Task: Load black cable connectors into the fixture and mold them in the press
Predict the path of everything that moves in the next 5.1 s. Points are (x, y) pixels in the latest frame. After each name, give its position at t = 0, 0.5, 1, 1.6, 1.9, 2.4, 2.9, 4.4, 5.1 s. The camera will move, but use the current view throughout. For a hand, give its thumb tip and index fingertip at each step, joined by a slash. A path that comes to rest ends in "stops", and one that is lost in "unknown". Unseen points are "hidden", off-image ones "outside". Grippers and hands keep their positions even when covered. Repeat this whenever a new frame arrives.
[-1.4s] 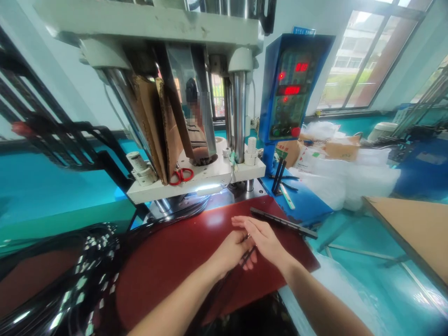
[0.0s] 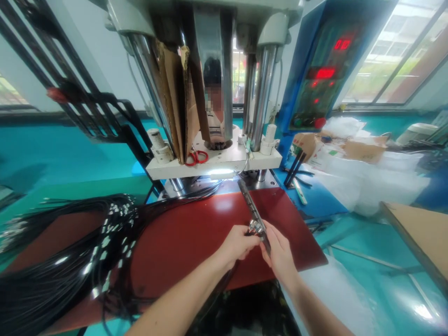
black cable bundle with connectors: (250, 232) (248, 233) (241, 222) (248, 230) (244, 231) (242, 226) (244, 227) (237, 240) (233, 244)
long metal fixture bar: (253, 213) (248, 209) (254, 210) (252, 212) (249, 212) (252, 212) (252, 211) (248, 216) (242, 214)
left hand: (261, 240)/(256, 242) (256, 238)/(259, 244) (250, 222)/(246, 230) (257, 234)/(256, 236) (255, 233)/(250, 238) (251, 227)/(248, 232) (251, 227)/(247, 235) (250, 221)/(248, 226) (243, 218)/(242, 226)
right hand: (268, 227)/(258, 221) (261, 231)/(256, 222) (267, 229)/(262, 221) (266, 229)/(259, 222) (260, 232)/(257, 222) (266, 231)/(261, 222) (267, 232)/(261, 223) (263, 232)/(259, 224) (258, 234)/(254, 224)

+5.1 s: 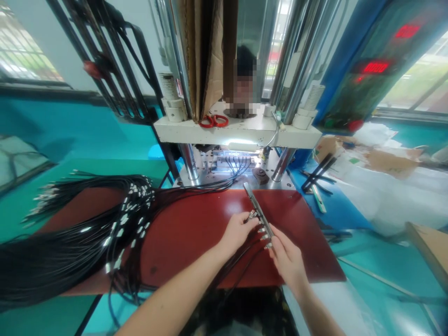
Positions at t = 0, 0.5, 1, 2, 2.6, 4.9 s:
black cable bundle with connectors: (245, 243) (246, 241) (242, 245) (239, 246) (239, 250) (237, 222)
long metal fixture bar: (260, 215) (262, 217) (258, 216) (256, 218) (257, 219) (247, 218)
black cable bundle with connectors: (216, 187) (216, 187) (216, 187) (216, 187) (216, 187) (229, 176)
left hand: (258, 218)/(256, 226) (261, 215)/(250, 223) (256, 214)/(248, 220) (248, 211)/(242, 216) (234, 204)/(230, 213) (227, 190)/(226, 191)

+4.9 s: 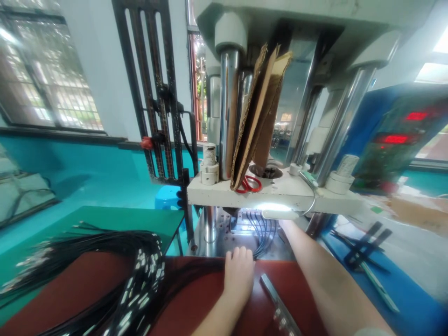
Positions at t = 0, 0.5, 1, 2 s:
black cable bundle with connectors: (260, 247) (259, 246) (275, 263) outside
left hand: (252, 262)/(251, 262) (252, 260)/(251, 261) (286, 294)/(286, 291) outside

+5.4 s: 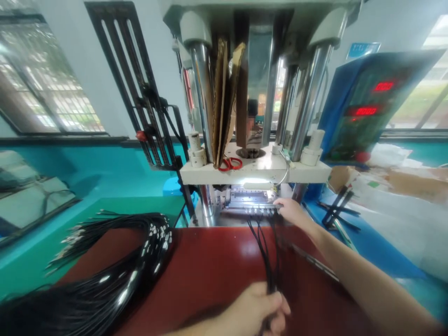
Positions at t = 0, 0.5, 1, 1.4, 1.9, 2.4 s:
black cable bundle with connectors: (267, 266) (256, 211) (259, 224) stops
left hand: (285, 291)/(286, 310) (264, 217)/(265, 222) (248, 214)/(247, 210) (241, 204)/(250, 199) stops

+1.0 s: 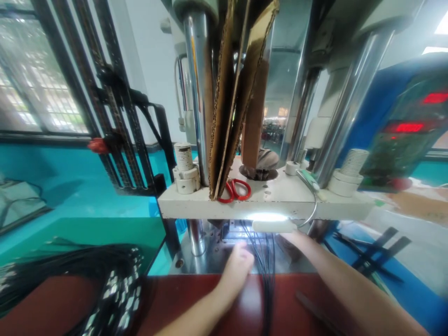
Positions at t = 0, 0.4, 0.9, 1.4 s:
left hand: (254, 257)/(251, 248) (244, 238)/(255, 231) stops
right hand: (267, 220)/(266, 216) (270, 232)/(264, 231) (270, 231)/(262, 230) unknown

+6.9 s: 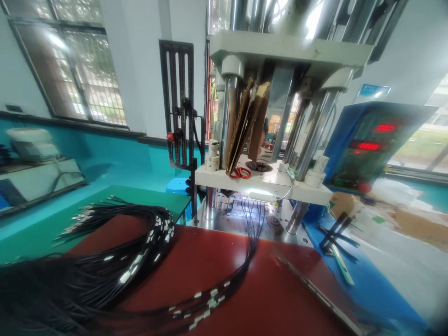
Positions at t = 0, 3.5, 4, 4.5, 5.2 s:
black cable bundle with connectors: hidden (245, 309) (292, 320) (303, 300) (304, 304)

